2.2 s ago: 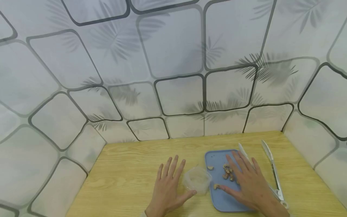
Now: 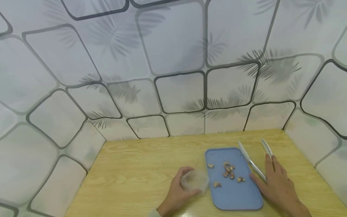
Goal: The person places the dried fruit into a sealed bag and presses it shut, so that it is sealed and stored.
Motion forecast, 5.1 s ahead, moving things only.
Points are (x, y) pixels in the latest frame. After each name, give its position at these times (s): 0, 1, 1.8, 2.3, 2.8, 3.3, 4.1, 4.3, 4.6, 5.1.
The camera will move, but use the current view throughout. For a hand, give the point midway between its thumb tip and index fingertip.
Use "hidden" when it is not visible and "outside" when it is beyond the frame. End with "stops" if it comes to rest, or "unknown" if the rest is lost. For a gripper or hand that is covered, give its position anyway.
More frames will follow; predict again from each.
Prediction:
metal tongs with white tips: (262, 165) (260, 164) (259, 162) (255, 158) (245, 160) (235, 166) (231, 172) stops
right hand: (259, 162) (267, 167) (263, 167) (260, 160) (251, 164) (241, 171) (237, 177) stops

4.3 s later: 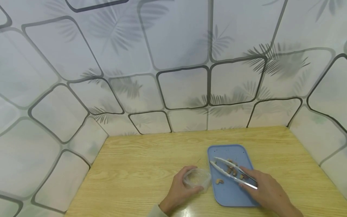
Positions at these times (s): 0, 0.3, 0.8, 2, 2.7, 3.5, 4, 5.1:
metal tongs with white tips: (235, 173) (235, 174) (235, 174) (226, 178) (222, 183) (231, 175) (235, 174) (245, 185)
cashew nut: (214, 163) (214, 163) (214, 163) (203, 166) (197, 175) (194, 181) stops
right hand: (240, 176) (239, 177) (239, 177) (231, 180) (225, 187) (235, 178) (239, 177) (250, 188)

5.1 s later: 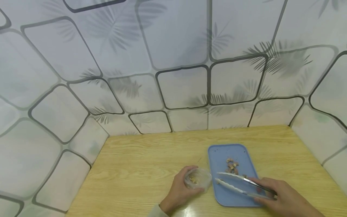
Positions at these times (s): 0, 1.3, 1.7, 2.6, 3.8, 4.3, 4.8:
metal tongs with white tips: (245, 185) (247, 186) (245, 181) (230, 180) (240, 175) (248, 176) (257, 184)
cashew nut: (220, 181) (220, 178) (218, 172) (202, 173) (193, 176) stops
right hand: (251, 188) (255, 190) (251, 184) (237, 182) (245, 178) (252, 181) (264, 187)

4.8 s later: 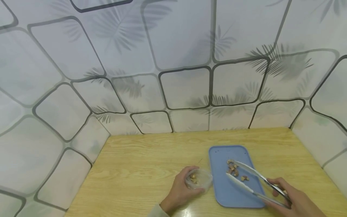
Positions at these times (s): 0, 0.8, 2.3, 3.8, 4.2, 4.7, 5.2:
metal tongs with white tips: (258, 185) (268, 193) (251, 180) (221, 179) (228, 174) (237, 176) (243, 173)
cashew nut: (245, 178) (245, 178) (227, 170) (196, 181) stops
right hand: (264, 189) (272, 195) (256, 186) (227, 182) (233, 180) (242, 181) (248, 178)

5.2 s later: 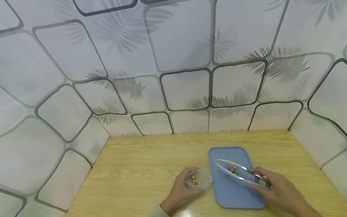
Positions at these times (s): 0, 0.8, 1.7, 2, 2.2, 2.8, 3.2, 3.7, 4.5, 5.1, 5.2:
metal tongs with white tips: (243, 174) (248, 170) (250, 170) (250, 170) (250, 169) (246, 168) (243, 168) (236, 172) (224, 177) (220, 179) (221, 178)
cashew nut: (230, 162) (230, 162) (232, 162) (232, 162) (232, 161) (227, 159) (223, 160) (216, 165) (202, 172) (195, 177) (195, 177)
right hand: (248, 178) (252, 173) (254, 174) (254, 174) (254, 174) (250, 171) (247, 171) (242, 175) (230, 181) (226, 183) (226, 183)

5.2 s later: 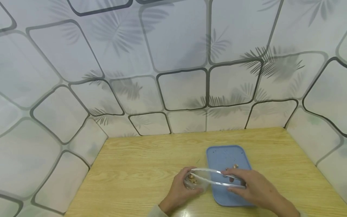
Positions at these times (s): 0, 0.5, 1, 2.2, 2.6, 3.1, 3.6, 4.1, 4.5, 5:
metal tongs with white tips: (219, 177) (225, 177) (233, 178) (249, 179) (254, 181) (256, 182) (259, 183) (259, 184) (257, 182) (249, 179)
cashew nut: (234, 174) (234, 174) (234, 174) (234, 174) (234, 174) (234, 174) (234, 174) (235, 174) (232, 172) (226, 170)
right hand: (224, 182) (230, 181) (238, 182) (253, 184) (257, 184) (260, 186) (263, 188) (263, 187) (261, 186) (253, 183)

